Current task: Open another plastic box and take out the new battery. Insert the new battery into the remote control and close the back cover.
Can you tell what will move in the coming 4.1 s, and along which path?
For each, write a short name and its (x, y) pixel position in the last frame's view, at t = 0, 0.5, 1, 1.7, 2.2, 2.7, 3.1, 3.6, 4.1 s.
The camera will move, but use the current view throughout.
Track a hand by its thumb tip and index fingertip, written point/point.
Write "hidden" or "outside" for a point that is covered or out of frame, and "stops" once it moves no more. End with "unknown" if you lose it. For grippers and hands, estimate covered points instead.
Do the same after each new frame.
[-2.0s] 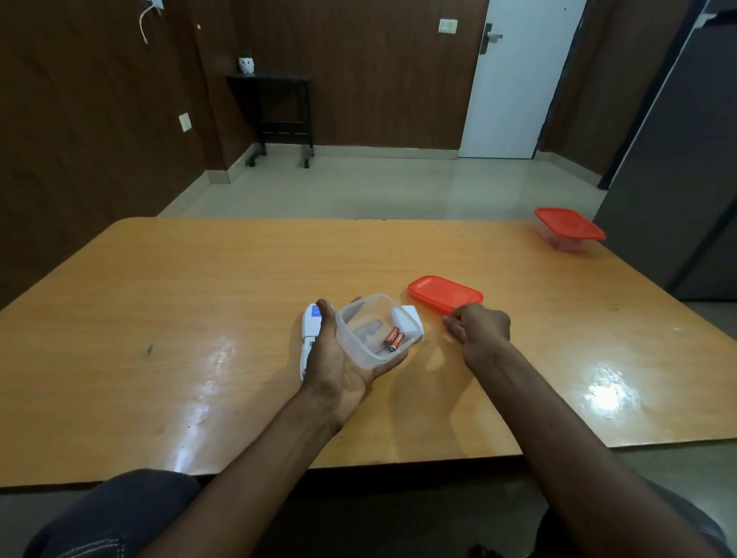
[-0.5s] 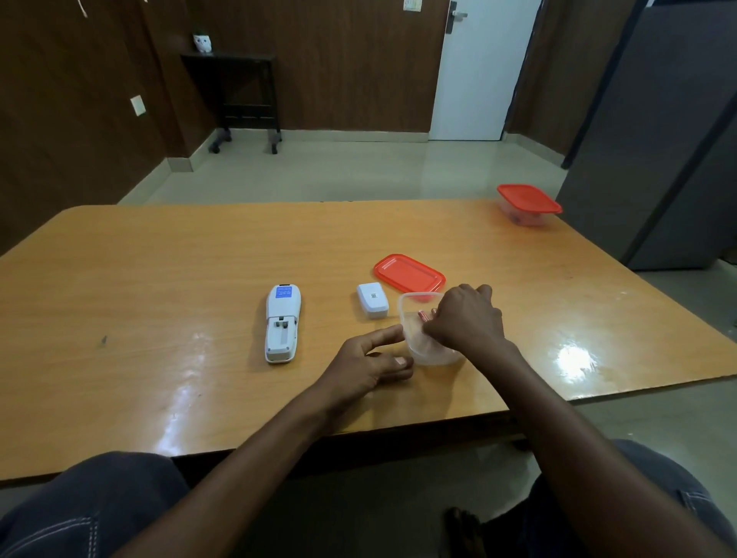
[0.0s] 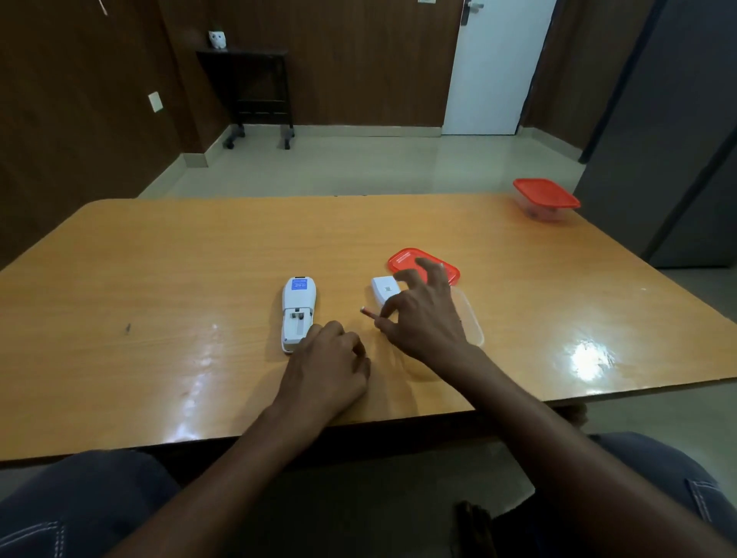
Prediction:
small red battery: hidden hidden hidden hidden (302, 325) (288, 295) (292, 309) (296, 324) (297, 324)
left hand: (372, 352)/(364, 344) (370, 354)/(362, 345) (371, 356)/(361, 343) (369, 359)/(360, 345) (296, 310)/(300, 304) (268, 315)/(266, 313) (302, 339)/(282, 316) stops
right hand: (371, 316)/(385, 315) (458, 303)/(456, 302) (454, 308)/(447, 303) (459, 306)/(459, 294) (309, 343)/(297, 314) (303, 286)/(293, 286) (295, 311)/(290, 302) (303, 325)/(294, 326) (358, 314)/(348, 313)

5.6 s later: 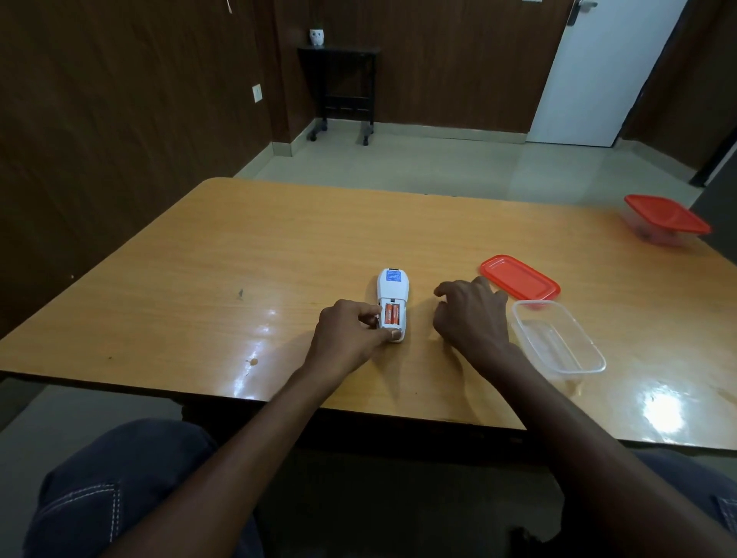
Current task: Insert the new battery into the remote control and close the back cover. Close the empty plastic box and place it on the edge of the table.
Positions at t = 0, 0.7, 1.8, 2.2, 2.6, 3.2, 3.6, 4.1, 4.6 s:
white remote control: (393, 304) (388, 299) (422, 300) (428, 291) (408, 287) (407, 285) (414, 290) (460, 258) (460, 250)
white battery cover: hidden (394, 327) (415, 332) (413, 322) (393, 317) hidden hidden hidden hidden
left hand: (402, 332)/(384, 306) (355, 316)/(377, 306) (412, 302)/(418, 284) (410, 295)/(416, 276) (399, 284)/(397, 271) (387, 276)/(387, 258) (394, 282)/(394, 265) (406, 319)/(404, 314) (408, 316)/(402, 314)
right hand: (446, 303)/(440, 294) (383, 330)/(378, 320) (404, 369)/(411, 249) (393, 358)/(404, 264) (393, 346)/(410, 249) (402, 317)/(424, 253) (396, 317)/(427, 257) (435, 271)/(461, 258) (440, 254)/(465, 245)

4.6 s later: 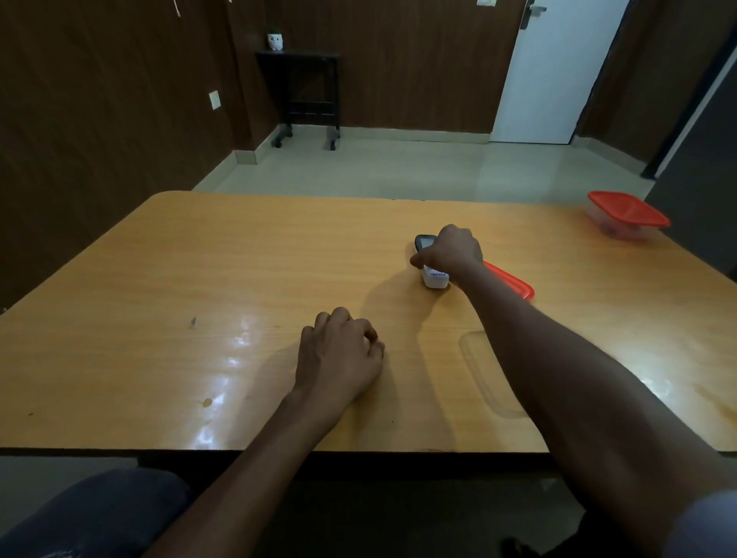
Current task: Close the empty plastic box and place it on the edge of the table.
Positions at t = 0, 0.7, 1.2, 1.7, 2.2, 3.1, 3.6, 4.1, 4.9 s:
clear plastic box: (543, 352) (543, 352) (552, 369) (488, 331) (444, 336) (433, 326) (449, 351) (436, 304) (447, 349)
red plastic lid: (507, 281) (501, 285) (577, 332) (629, 322) (511, 347) (481, 350) (514, 395) (480, 323) (512, 392)
white remote control: (431, 261) (467, 263) stops
left hand: (380, 334)/(374, 332) (387, 337)/(377, 333) (476, 355)/(465, 332) (444, 306)/(441, 304) (442, 308)/(425, 297) (419, 295)/(401, 270) (433, 315)/(434, 272) (412, 317)/(391, 295) (400, 305)/(397, 297)
right hand: (411, 263)/(437, 252) (479, 303)/(504, 287) (505, 323)/(540, 311) (499, 287)/(487, 288) (494, 302)/(479, 292) (466, 296)/(460, 290) (466, 290)/(459, 280) (487, 281)/(479, 275) (449, 307)/(443, 279)

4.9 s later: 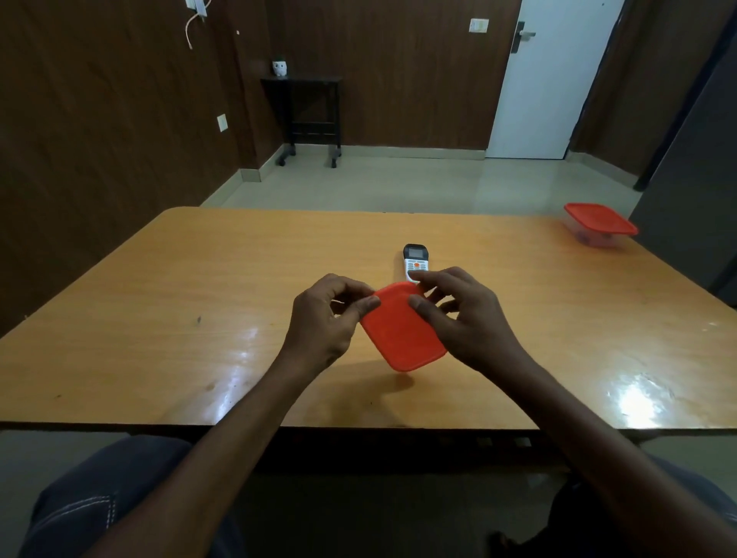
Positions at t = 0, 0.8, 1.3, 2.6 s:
clear plastic box: (404, 329) (396, 296) (395, 272) (24, 343)
red plastic lid: (404, 327) (396, 294) (395, 268) (17, 329)
left hand: (374, 300)/(371, 292) (376, 294)/(359, 283) (377, 314)/(357, 298) (49, 393)/(36, 386)
right hand: (415, 300)/(411, 277) (424, 300)/(431, 292) (415, 290)/(421, 288) (35, 338)/(60, 338)

